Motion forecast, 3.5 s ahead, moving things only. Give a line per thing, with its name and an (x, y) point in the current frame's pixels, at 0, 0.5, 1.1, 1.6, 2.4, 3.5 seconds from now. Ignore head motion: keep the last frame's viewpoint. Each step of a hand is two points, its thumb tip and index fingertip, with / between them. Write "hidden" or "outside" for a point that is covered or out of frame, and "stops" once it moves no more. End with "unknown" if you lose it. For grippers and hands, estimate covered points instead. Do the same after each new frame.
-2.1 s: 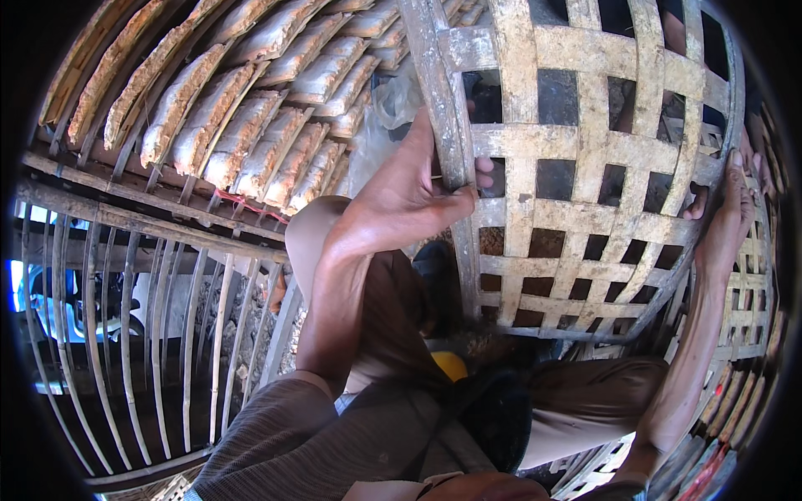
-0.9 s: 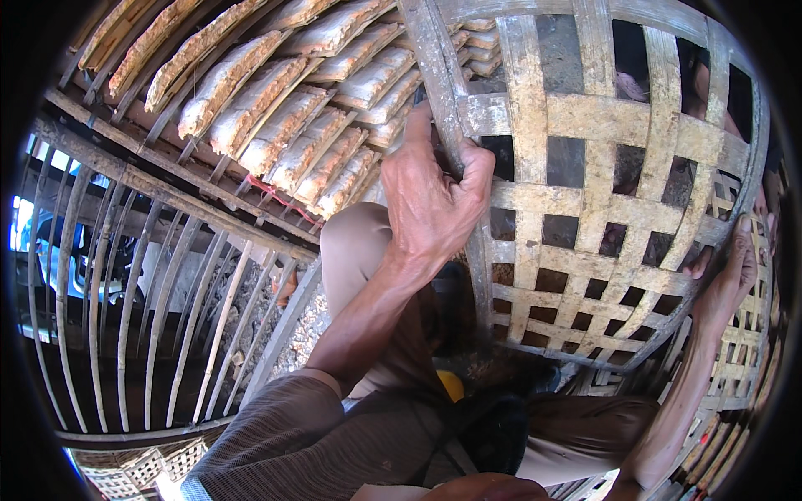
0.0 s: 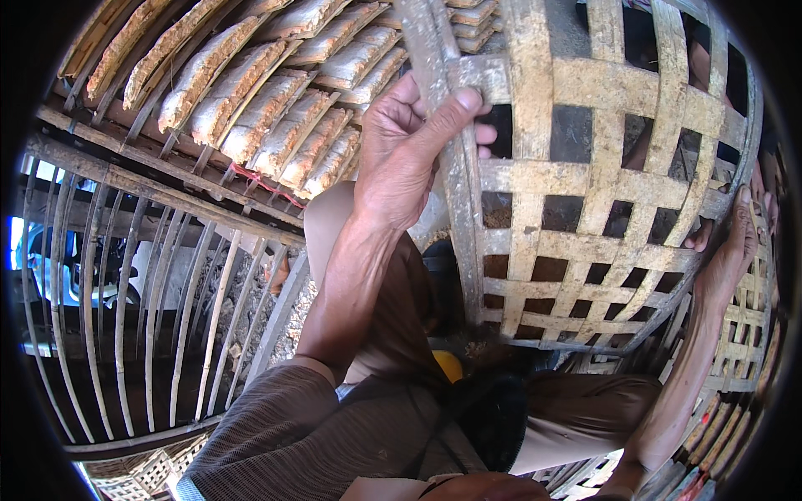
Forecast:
woven bamboo lattice tray: (608, 169) (608, 170) (635, 184) (629, 191) (613, 204) (618, 212)
left hand: (473, 97)/(469, 84) (475, 99)/(474, 67) (522, 188)/(527, 159) (515, 155)/(510, 151) (524, 180)/(521, 156) (495, 200)/(519, 123)
right hand: (740, 192)/(718, 195) (736, 190)/(713, 199) (747, 204)/(731, 184) (745, 206)/(732, 185) (746, 205)/(740, 187) (754, 211)/(746, 196)

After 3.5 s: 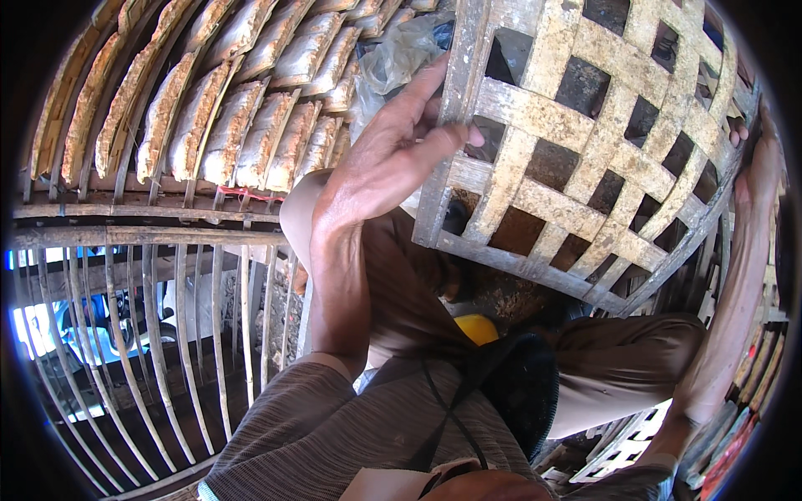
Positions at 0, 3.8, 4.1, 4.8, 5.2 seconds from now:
woven bamboo lattice tray: (608, 125) (530, 94) (494, 87) (475, 49) (470, 73)
left hand: (458, 145)/(458, 57) (257, 50)/(245, 42) (222, 67)/(229, 56) (285, 66)/(315, 61) (271, 80)/(298, 68)

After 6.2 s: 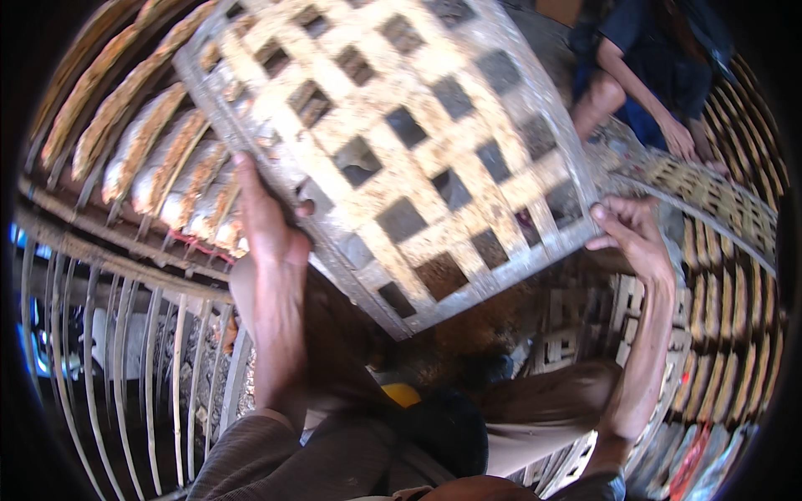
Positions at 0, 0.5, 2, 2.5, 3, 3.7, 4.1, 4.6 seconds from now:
woven bamboo lattice tray: (403, 150) (458, 117) (515, 159) (564, 211) (556, 217) (548, 222) (551, 230) (544, 230)
left hand: (238, 156)/(269, 145) (297, 146)/(340, 155) (374, 167)/(401, 186) (437, 197)/(447, 222) (438, 196)/(448, 222) (433, 190)/(448, 209) (447, 196)/(453, 225) (435, 186)/(446, 219)
right hand: (598, 201)/(583, 208) (622, 166)/(614, 155) (540, 235)/(558, 173) (538, 248)/(553, 189) (478, 266)/(491, 192) (446, 294)/(450, 226) (449, 269)/(477, 232) (443, 277)/(452, 216)

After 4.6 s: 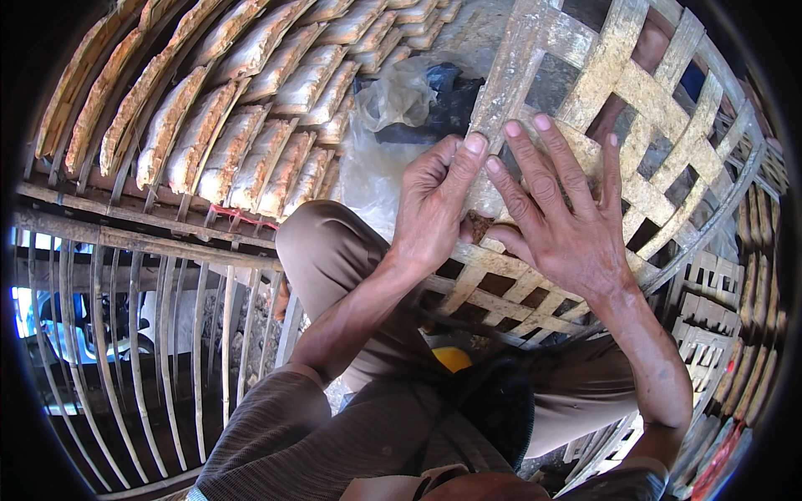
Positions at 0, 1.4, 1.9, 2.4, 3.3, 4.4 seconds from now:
woven bamboo lattice tray: (599, 182) (611, 191) (583, 157) (578, 165) (563, 154) (538, 144)
left hand: (475, 132)/(491, 169) (510, 161)/(502, 195) (447, 120)/(472, 145) (452, 122)/(473, 154) (433, 117)/(459, 147) (381, 109)/(418, 120)
right hand: (492, 234)/(498, 166) (542, 194)/(540, 186) (520, 224)/(510, 157) (499, 242)/(481, 164) (491, 278)/(475, 219) (503, 237)/(505, 168)

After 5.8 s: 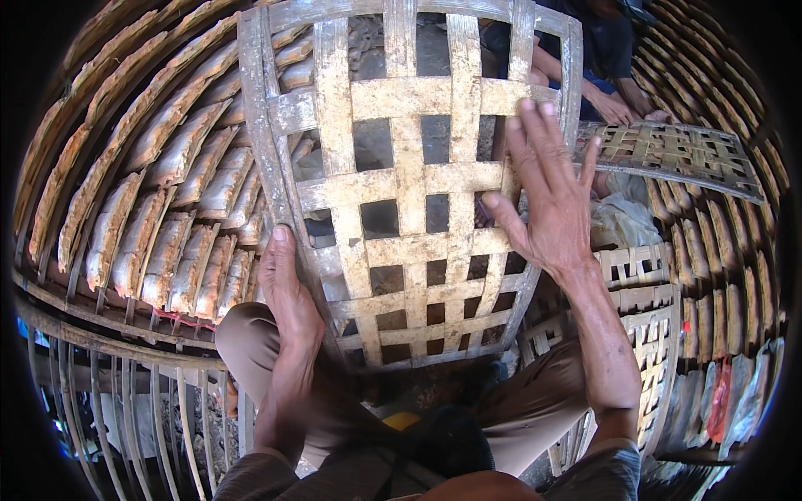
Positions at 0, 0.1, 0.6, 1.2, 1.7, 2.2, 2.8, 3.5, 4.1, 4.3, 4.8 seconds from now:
woven bamboo lattice tray: (420, 185) (422, 188) (399, 193) (382, 203) (369, 221) (378, 227) (376, 228) (373, 231) (371, 233) (371, 225) (351, 165)
left hand: (277, 232)/(306, 230) (279, 232)/(309, 230) (271, 227)/(299, 225) (253, 227)/(280, 214) (234, 231)/(259, 211) (236, 230)/(260, 214) (220, 232)/(240, 215) (204, 241)/(222, 221) (207, 232)/(231, 219) (213, 239)/(233, 224) (234, 234)/(262, 216)
right hand: (488, 190)/(531, 113) (487, 195)/(528, 110) (447, 224)/(492, 141) (405, 290)/(424, 206) (421, 289)/(431, 205) (417, 353)/(373, 301) (426, 316)/(419, 255) (445, 284)/(449, 270) (430, 368)/(407, 356) (430, 374)/(413, 357) (511, 191)/(496, 188)

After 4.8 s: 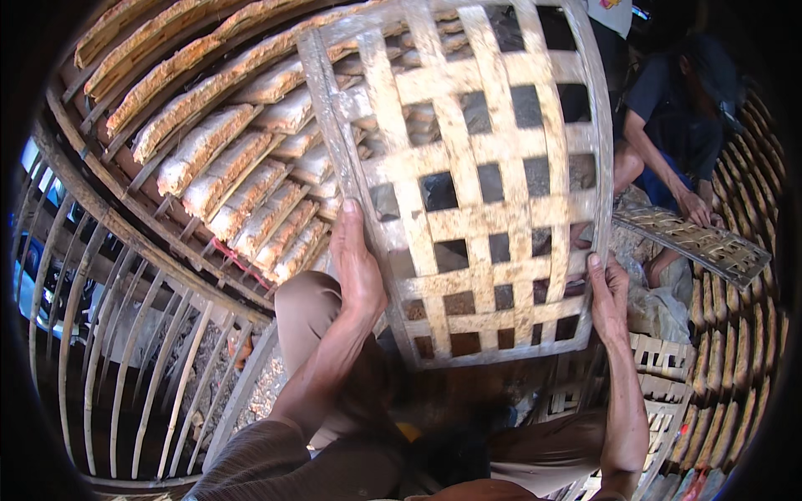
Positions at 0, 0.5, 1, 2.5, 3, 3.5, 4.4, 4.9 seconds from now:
woven bamboo lattice tray: (474, 185) (487, 181) (516, 201) (469, 263) (491, 262) (492, 265) (486, 262) (478, 265)
left hand: (346, 204)/(375, 198) (353, 206)/(379, 198) (364, 210)/(391, 211) (419, 222)/(426, 224) (403, 201)/(404, 226) (404, 209)/(409, 219) (364, 204)/(374, 237) (369, 212)/(374, 250)
right hand: (592, 255)/(578, 249) (610, 243)/(587, 246) (632, 244)/(604, 254) (536, 260)/(549, 235) (605, 239)/(581, 247) (617, 236)/(586, 247) (592, 247)/(603, 217) (594, 255)/(592, 245)

